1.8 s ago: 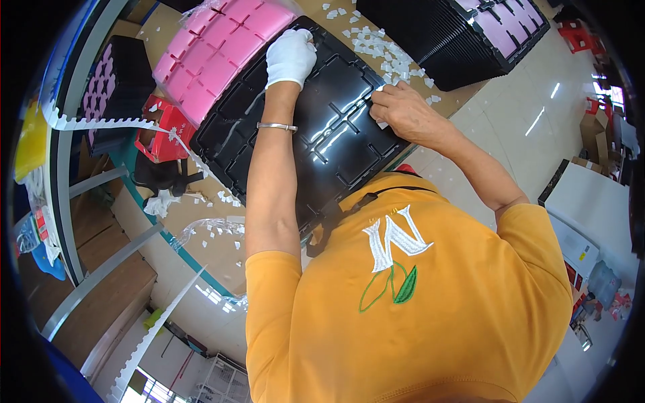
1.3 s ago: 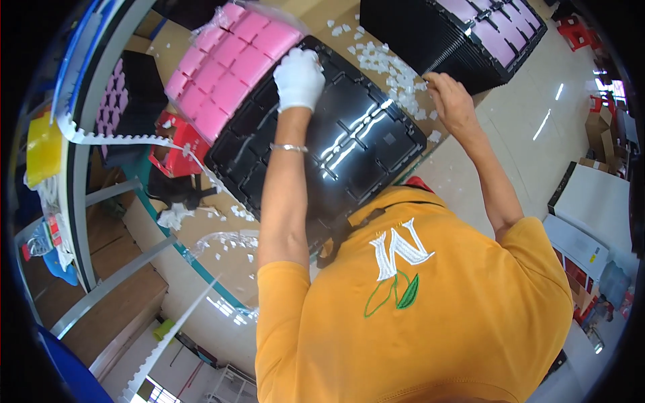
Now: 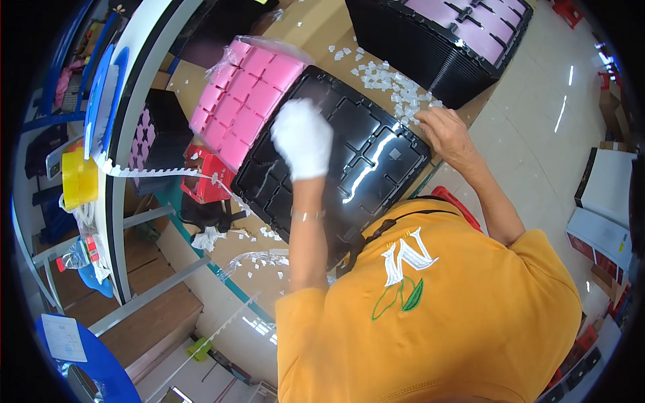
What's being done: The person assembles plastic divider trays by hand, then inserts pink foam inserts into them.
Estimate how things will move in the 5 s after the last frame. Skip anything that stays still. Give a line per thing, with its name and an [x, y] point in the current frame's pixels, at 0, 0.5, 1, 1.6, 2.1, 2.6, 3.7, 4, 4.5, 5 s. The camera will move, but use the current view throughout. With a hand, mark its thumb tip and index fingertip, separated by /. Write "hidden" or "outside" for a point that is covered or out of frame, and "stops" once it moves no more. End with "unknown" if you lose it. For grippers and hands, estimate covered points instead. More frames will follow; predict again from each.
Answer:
pink foam insert sheet: [244, 101] [244, 101] [246, 97] [244, 98] [240, 104] [236, 108] [313, 164] [314, 167] stops
left hand: [306, 116]/[302, 116] [234, 187]/[232, 180] [240, 157]/[230, 158] [223, 156]/[215, 154] [214, 155]/[215, 158] [223, 166]/[219, 162] [321, 250]/[322, 241] [325, 249]/[325, 243] [331, 252]/[326, 245] [344, 262]/[320, 256]
right hand: [422, 126]/[419, 118] [332, 55]/[327, 51] [304, 64]/[307, 59] [288, 56]/[299, 54] [276, 55]/[272, 50] [264, 47]/[261, 46] [402, 141]/[386, 125] [409, 145]/[394, 130] [410, 147]/[397, 130] [416, 166]/[407, 141]

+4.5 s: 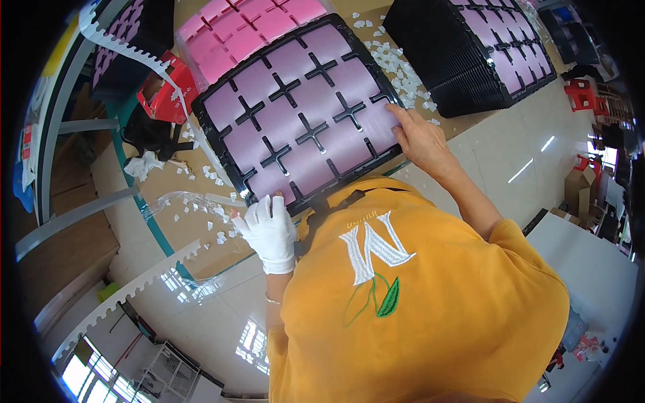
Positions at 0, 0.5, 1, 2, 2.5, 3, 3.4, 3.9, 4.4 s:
black plastic divider tray: [298, 113] [298, 113] [298, 113] [298, 113] [298, 113] [298, 113] [298, 113] [304, 105] [465, 34]
pink foam insert sheet: [298, 113] [299, 114] [299, 114] [299, 114] [299, 114] [299, 114] [299, 114] [304, 105] [466, 34]
left hand: [279, 210]/[277, 199] [295, 223]/[268, 210] [292, 216]/[267, 203] [241, 163]/[226, 155] [237, 120]/[219, 111] [242, 114]/[223, 106] [229, 116]/[213, 113] [221, 157]/[221, 152] [357, 53]/[342, 48]
right hand: [399, 130]/[393, 109] [401, 148]/[402, 121] [386, 155]/[391, 126] [367, 82]/[371, 60] [326, 66]/[334, 39] [323, 60]/[334, 38] [342, 57]/[349, 45] [381, 57]/[380, 59] [510, 16]/[509, 20]

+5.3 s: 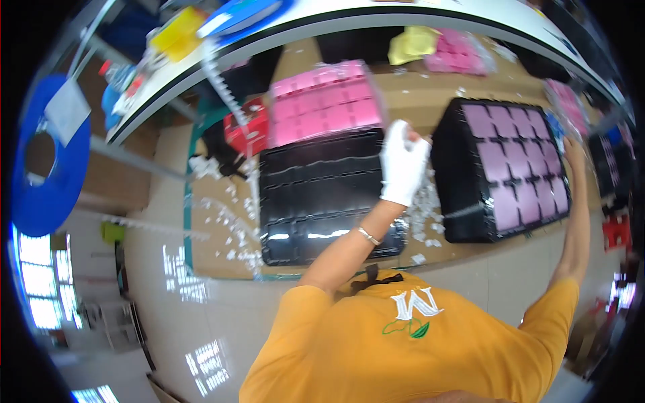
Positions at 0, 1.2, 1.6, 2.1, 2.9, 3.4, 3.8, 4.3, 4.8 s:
long white adhesive tab strip: [238, 113] [240, 139] [228, 145] [230, 146] [238, 135] [233, 143] [231, 135] [235, 126] [229, 126]
small white adhesive tab: hidden [247, 150] [280, 170] [266, 175] stops
small white adhesive tab: hidden hidden hidden hidden [222, 161] [260, 250] [277, 245] stops
small white adhesive tab: hidden hidden hidden hidden hidden hidden hidden [239, 136] [372, 146]
left hand: [407, 144]/[396, 132] [245, 156]/[245, 153] [236, 163]/[239, 151] [236, 158]/[241, 152] [245, 152]/[247, 147] [238, 146]/[237, 134] [238, 150]/[240, 143] [238, 150]/[242, 146] [238, 143]/[242, 139]
right hand: [554, 135]/[555, 136] [255, 148]/[260, 152] [282, 169]/[284, 164] [251, 146]/[257, 143] [237, 144]/[245, 145] [278, 244]/[283, 237] [291, 234]/[290, 226] [236, 136]/[247, 136] [368, 141]/[369, 137]

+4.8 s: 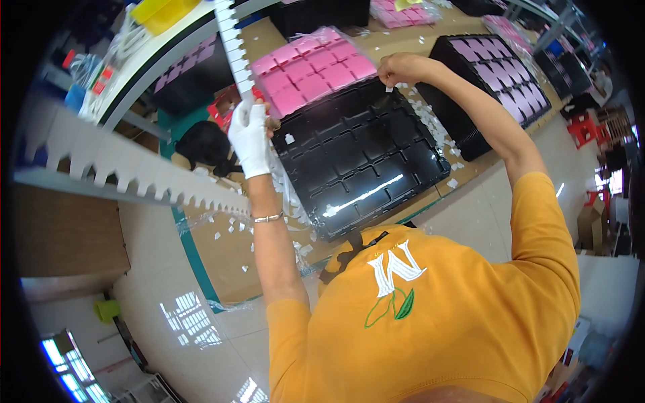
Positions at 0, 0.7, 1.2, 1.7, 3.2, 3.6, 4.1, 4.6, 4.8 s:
small white adhesive tab: hidden hidden [269, 83] [427, 161] stops
left hand: [258, 103]/[259, 101] [259, 104]/[264, 100] [260, 105]/[242, 98] [282, 192]/[267, 180] [323, 222]/[320, 214] [321, 222]/[319, 212] [322, 220]/[320, 216] [319, 224]/[318, 216] [319, 219]/[317, 214]
right hand: [385, 84]/[384, 81] [305, 75]/[305, 74] [275, 82]/[282, 88] [426, 159]/[428, 156] [430, 154]/[425, 153] [433, 153]/[421, 148] [435, 151]/[426, 150] [425, 161]/[420, 156] [420, 157]/[421, 155]

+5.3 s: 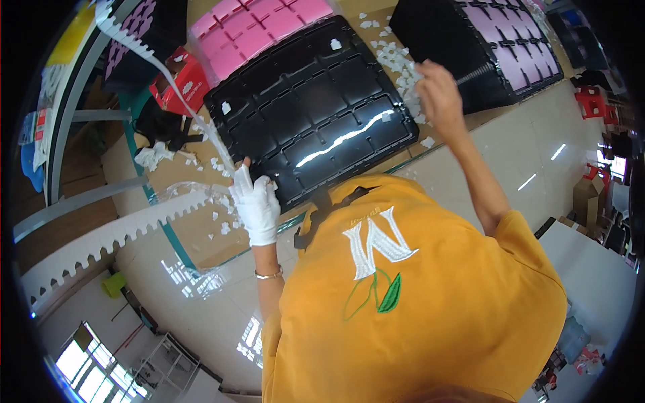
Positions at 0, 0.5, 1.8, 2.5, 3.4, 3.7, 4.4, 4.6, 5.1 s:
left hand: [270, 186]/[267, 182] [272, 181]/[270, 177] [272, 183]/[269, 179] [228, 162]/[225, 147] [225, 108]/[227, 101] stops
right hand: [422, 93]/[420, 87] [411, 81]/[406, 67] [405, 94]/[403, 85] [368, 47]/[365, 42] [346, 43]/[344, 41] [352, 39]/[345, 40] [346, 45]/[344, 42] [342, 45]/[344, 42] [361, 48]/[361, 48]

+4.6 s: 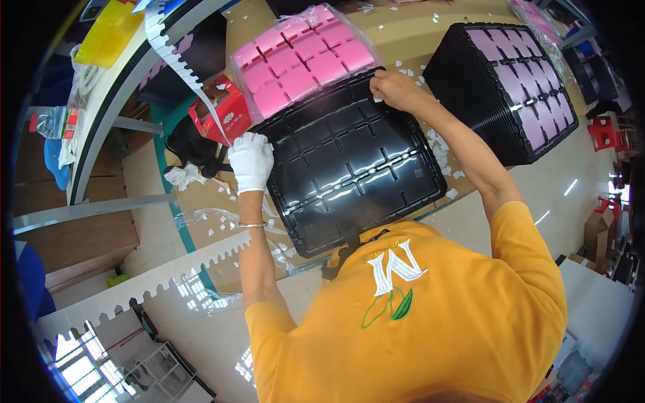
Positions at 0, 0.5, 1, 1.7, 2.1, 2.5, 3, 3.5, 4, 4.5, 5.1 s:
pink foam insert sheet: [300, 62] [300, 62] [300, 62] [298, 60] [296, 61] [302, 59] [303, 54] [304, 55] [294, 57] [296, 55] [296, 49]
small white adhesive tab: [377, 98] [387, 107] hidden hidden hidden hidden hidden hidden hidden hidden hidden
left hand: [267, 145]/[263, 142] [264, 144]/[262, 141] [227, 178]/[220, 172] [265, 114]/[253, 104] [262, 111]/[254, 107] [270, 110]/[261, 113] [278, 97]/[266, 93] [276, 104]/[263, 99] [257, 93]/[253, 89] [267, 89]/[260, 83] [299, 85]/[287, 67]
right hand: [378, 94]/[379, 91] [397, 101]/[398, 101] [435, 111]/[432, 99] [363, 66]/[370, 55] [367, 62]/[370, 61] [361, 61]/[366, 59] [362, 41]/[363, 45] [367, 49]/[375, 47] [352, 59]/[349, 47] [352, 44]/[351, 36] [348, 32]/[354, 25]

